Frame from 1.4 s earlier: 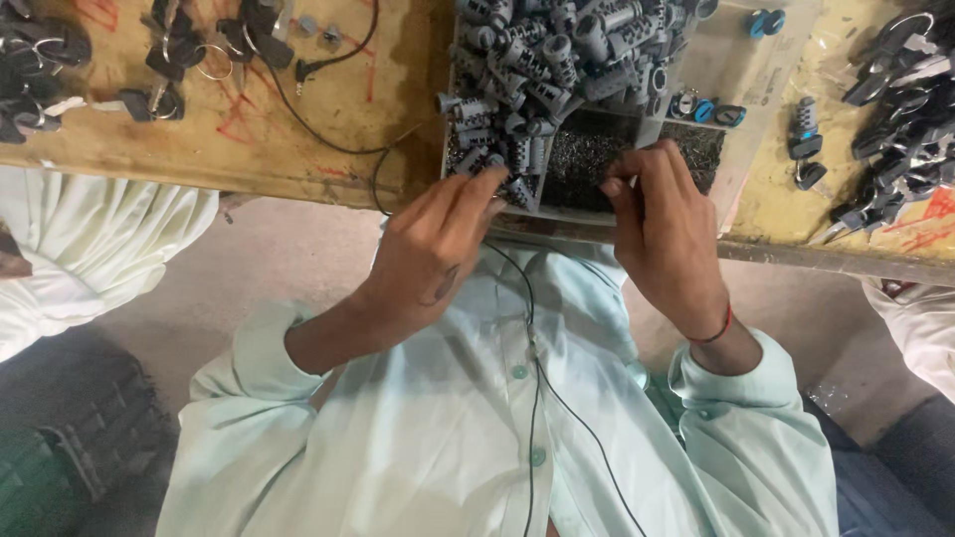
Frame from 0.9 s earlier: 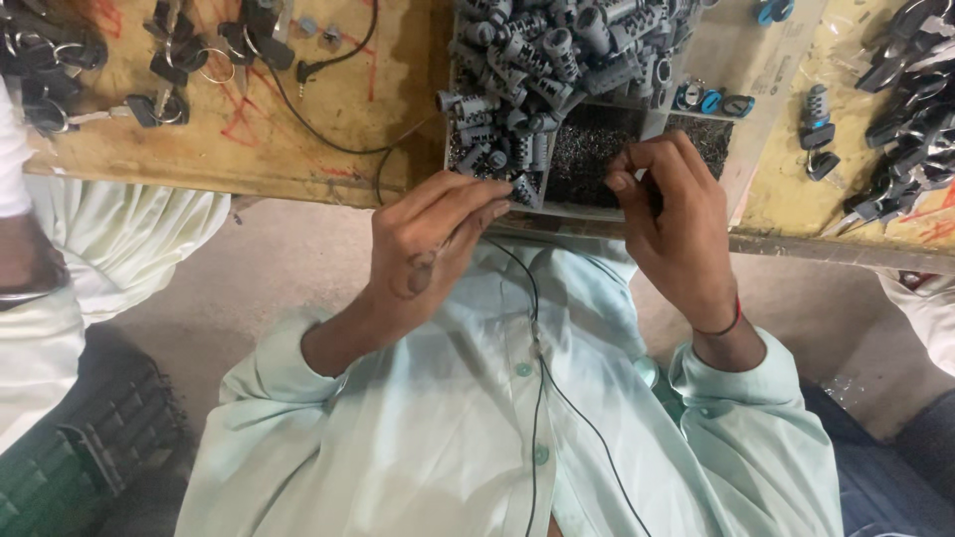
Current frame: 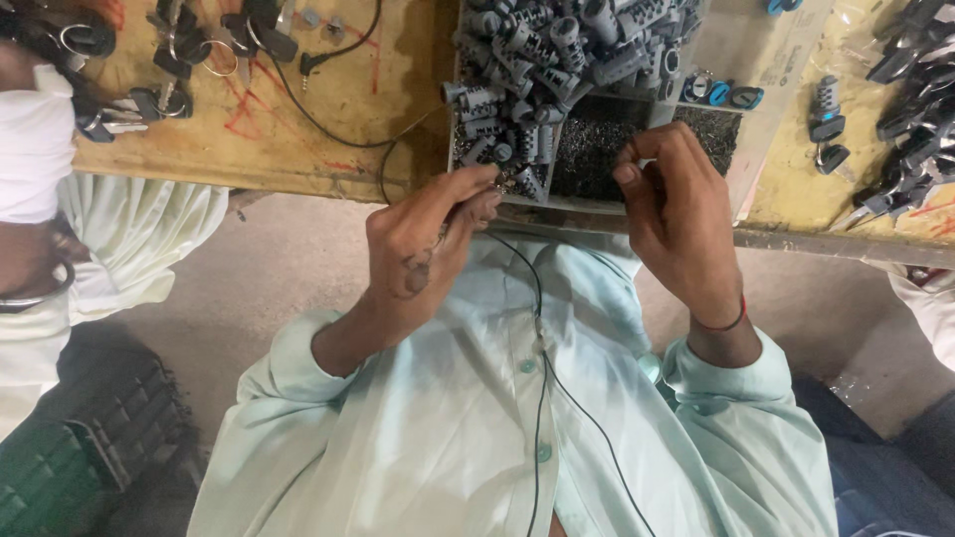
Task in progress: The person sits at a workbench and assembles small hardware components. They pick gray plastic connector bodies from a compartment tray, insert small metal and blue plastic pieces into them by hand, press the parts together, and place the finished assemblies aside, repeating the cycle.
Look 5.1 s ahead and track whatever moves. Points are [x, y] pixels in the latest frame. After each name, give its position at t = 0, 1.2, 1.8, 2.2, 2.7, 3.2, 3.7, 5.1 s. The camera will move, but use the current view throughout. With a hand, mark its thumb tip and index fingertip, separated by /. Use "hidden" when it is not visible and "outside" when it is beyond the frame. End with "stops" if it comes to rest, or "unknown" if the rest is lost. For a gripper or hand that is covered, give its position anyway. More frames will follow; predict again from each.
left hand: [482, 194]/[485, 166] [572, 189]/[580, 166] [581, 170]/[591, 146] [583, 166]/[593, 136] [597, 160]/[593, 105] [575, 205]/[575, 193] [593, 183]/[594, 173] [567, 286]/[566, 278]
right hand: [628, 166]/[631, 159] [632, 153]/[627, 150] [625, 152]/[617, 153] [624, 147]/[617, 149] [632, 144]/[634, 138] [647, 174]/[660, 152] [730, 129]/[740, 114] [518, 139]/[504, 83]

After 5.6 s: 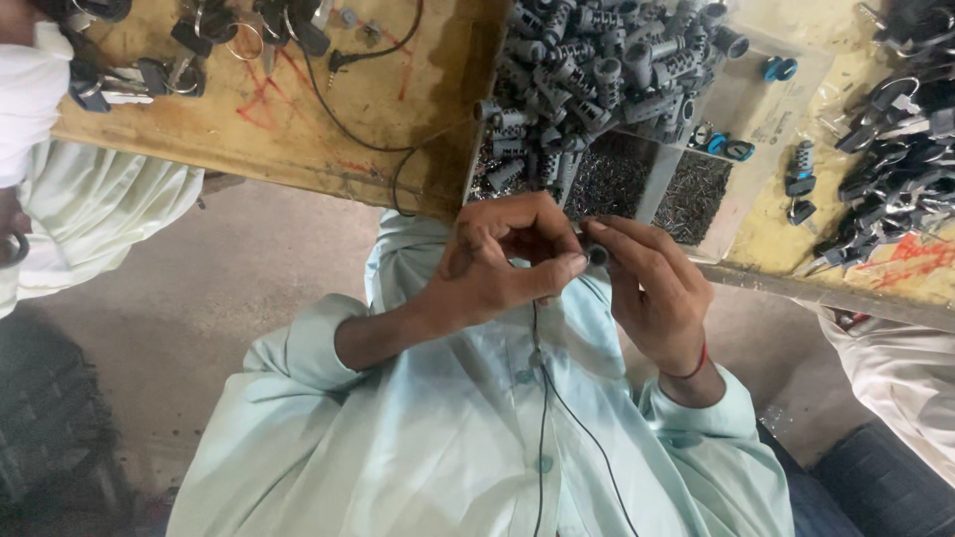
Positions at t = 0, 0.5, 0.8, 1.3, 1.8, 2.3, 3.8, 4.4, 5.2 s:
gray lock cylinder with blue cap and keys: [801, 180] [801, 180] [801, 180] [801, 180] [801, 180] [801, 180] [641, 237] [629, 242] hidden
gray lock cylinder body: [595, 254] [597, 260] [591, 259] [589, 263] [613, 256] [621, 273] [636, 272] [601, 261] hidden
blue cylinder cap: hidden hidden hidden hidden [672, 235] [641, 266] [646, 274] hidden hidden
left hand: [576, 265]/[565, 259] [577, 266]/[567, 261] [577, 263]/[560, 262] [588, 277]/[599, 259] [597, 278]/[612, 266] [605, 285]/[610, 279] [617, 273]/[638, 248] [618, 283]/[624, 258] [469, 233]/[501, 207]
right hand: [609, 247]/[605, 229] [609, 247]/[601, 232] [613, 262]/[605, 240] [709, 154]/[715, 146] [678, 241]/[673, 216] [653, 272]/[656, 247] [661, 266]/[719, 270] [591, 308]/[656, 254] [629, 213]/[632, 200]

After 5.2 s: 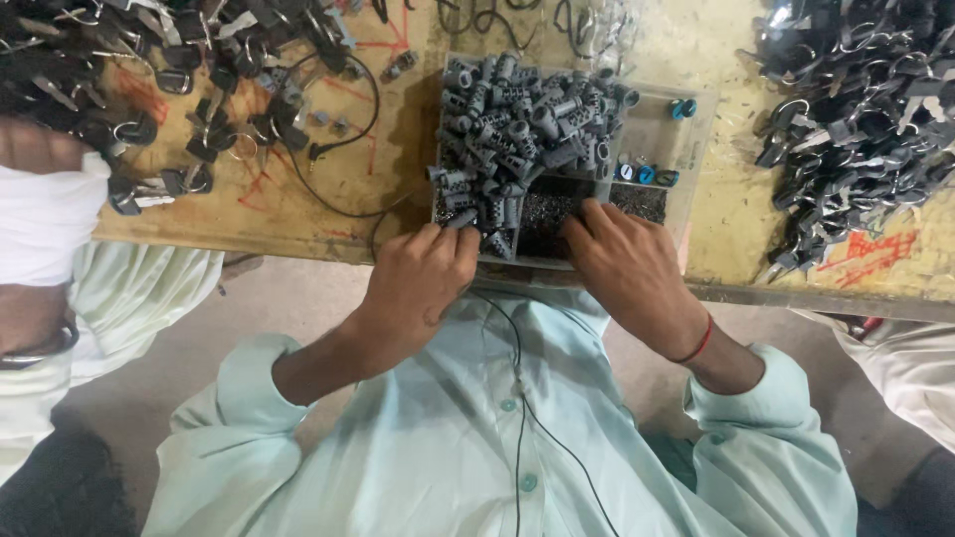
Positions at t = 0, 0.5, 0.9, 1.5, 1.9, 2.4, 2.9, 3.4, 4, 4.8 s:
left hand: [431, 286]/[455, 259] [474, 261]/[467, 251] [471, 253]/[471, 230] [469, 261]/[486, 236] [550, 270]/[557, 253] [566, 278]/[569, 263] [557, 282]/[560, 272] [567, 279]/[572, 268] [565, 281]/[572, 271] [537, 307]/[543, 290]
right hand: [576, 249]/[575, 238] [562, 241]/[573, 229] [575, 231]/[582, 221] [590, 234]/[593, 236] [601, 257]/[582, 267] [586, 275]/[592, 270] [600, 252]/[610, 244] [611, 269]/[629, 255] [583, 288]/[599, 279] [553, 313]/[553, 302]

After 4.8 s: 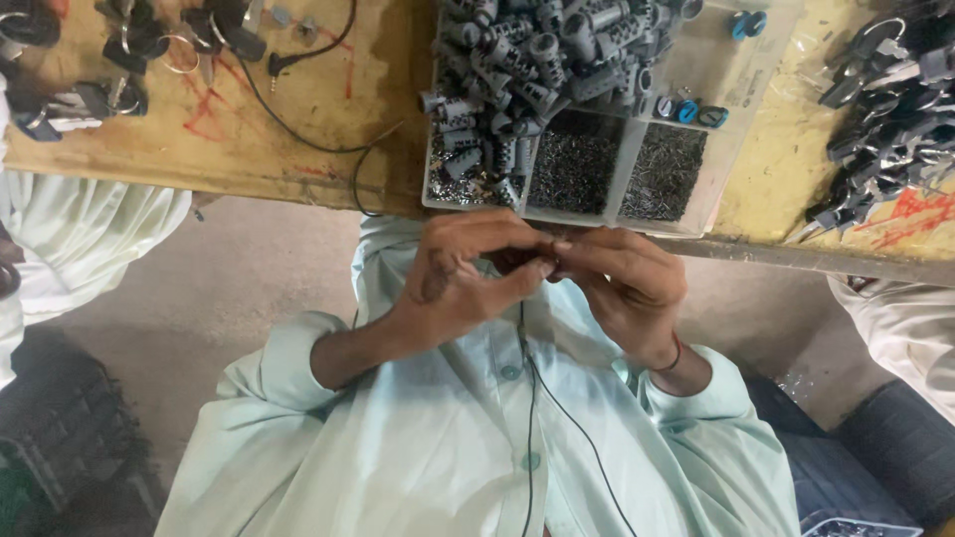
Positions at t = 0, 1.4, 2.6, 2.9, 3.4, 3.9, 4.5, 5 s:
gray lock cylinder body: hidden [561, 261] [567, 263] [566, 261] [580, 251] [588, 242] [567, 244] [584, 251]
blue cylinder cap: hidden hidden hidden hidden hidden [601, 239] [577, 250] [592, 258]
left hand: [544, 266]/[551, 246] [548, 278]/[539, 272] [556, 268]/[542, 262] [560, 269]/[563, 242] [571, 272]/[581, 260] [571, 259]/[577, 252] [574, 255]/[588, 228] [585, 266]/[607, 238]
right hand: [560, 269]/[561, 258] [588, 258]/[569, 246] [591, 256]/[586, 248] [575, 269]/[584, 235] [746, 94]/[768, 85] [620, 248]/[606, 229] [756, 135]/[764, 121] [815, 224]/[808, 213]

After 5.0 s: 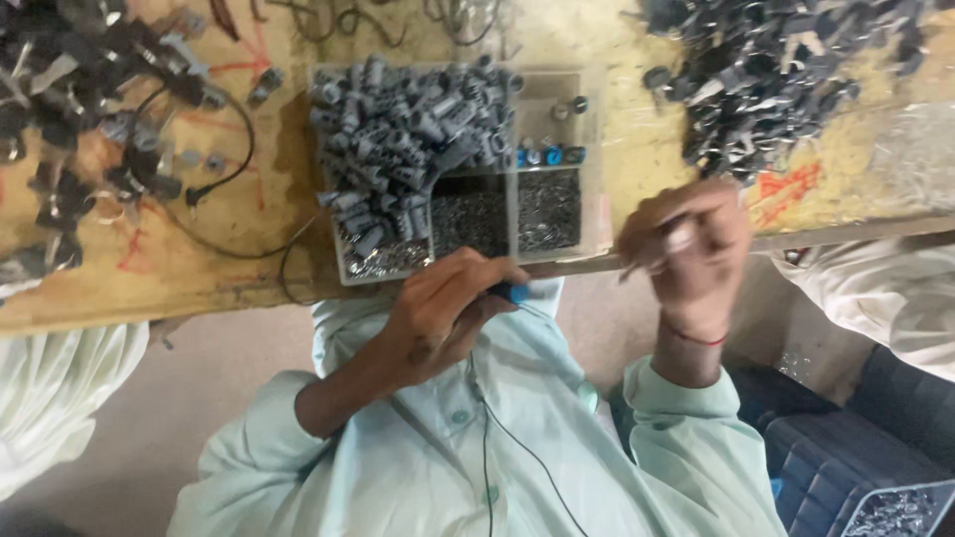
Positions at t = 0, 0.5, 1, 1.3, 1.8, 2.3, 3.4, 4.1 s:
gray lock cylinder body: [501, 289] [484, 283] [656, 128] [663, 124] stops
blue cylinder cap: [518, 294] [490, 286] [595, 198] [662, 143] stops
black-headed keys on a ring: [661, 251] [510, 278] [668, 157] [661, 171] stops
left hand: [508, 302]/[513, 274] [475, 291]/[485, 262] [413, 268]/[416, 250] [389, 263]/[380, 248] [382, 264]/[370, 265] [370, 265]/[372, 245] [460, 264]/[459, 248] [450, 264]/[452, 253]
right hand: [678, 222]/[672, 214] [532, 292]/[504, 235] [656, 172]/[685, 117] [493, 243]/[491, 227] [483, 235]/[479, 213] [479, 228]/[480, 208] [488, 245]/[470, 251] [473, 252]/[474, 226]

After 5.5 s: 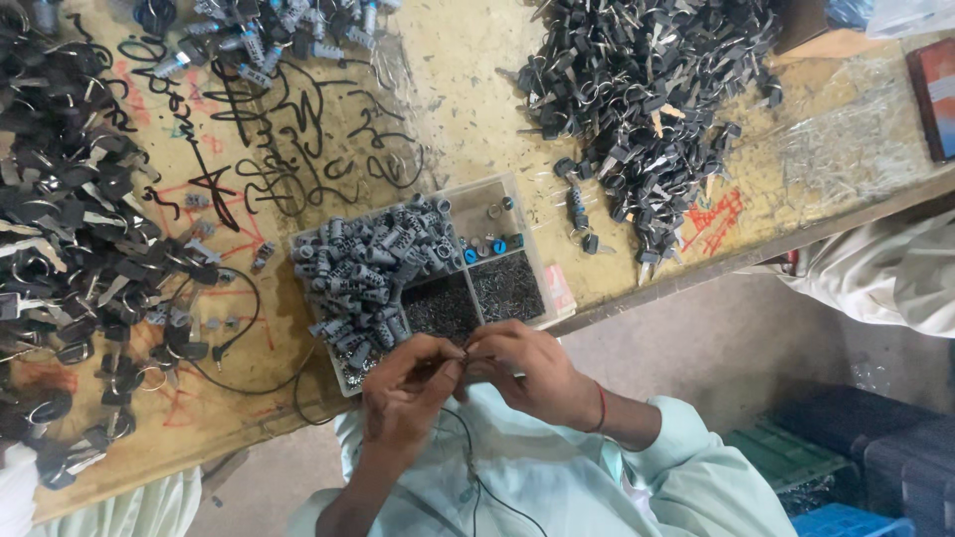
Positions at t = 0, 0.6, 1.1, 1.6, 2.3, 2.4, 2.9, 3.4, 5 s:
gray lock cylinder body: hidden hidden hidden hidden [447, 363] [445, 370] [447, 370] [452, 367] [474, 353]
left hand: [456, 366]/[457, 359] [461, 401]/[467, 398] [507, 434]/[510, 426] [479, 418]/[477, 412] [438, 378]/[438, 378] [442, 382]/[439, 382] [446, 375]/[441, 372] [452, 377]/[443, 356] [483, 370]/[482, 351]
right hand: [478, 367]/[472, 353] [486, 390]/[477, 366] [475, 286]/[474, 268] [428, 286]/[409, 263] [487, 363]/[446, 349] [492, 373]/[449, 355] [500, 372]/[456, 350] [501, 306]/[486, 279] unknown

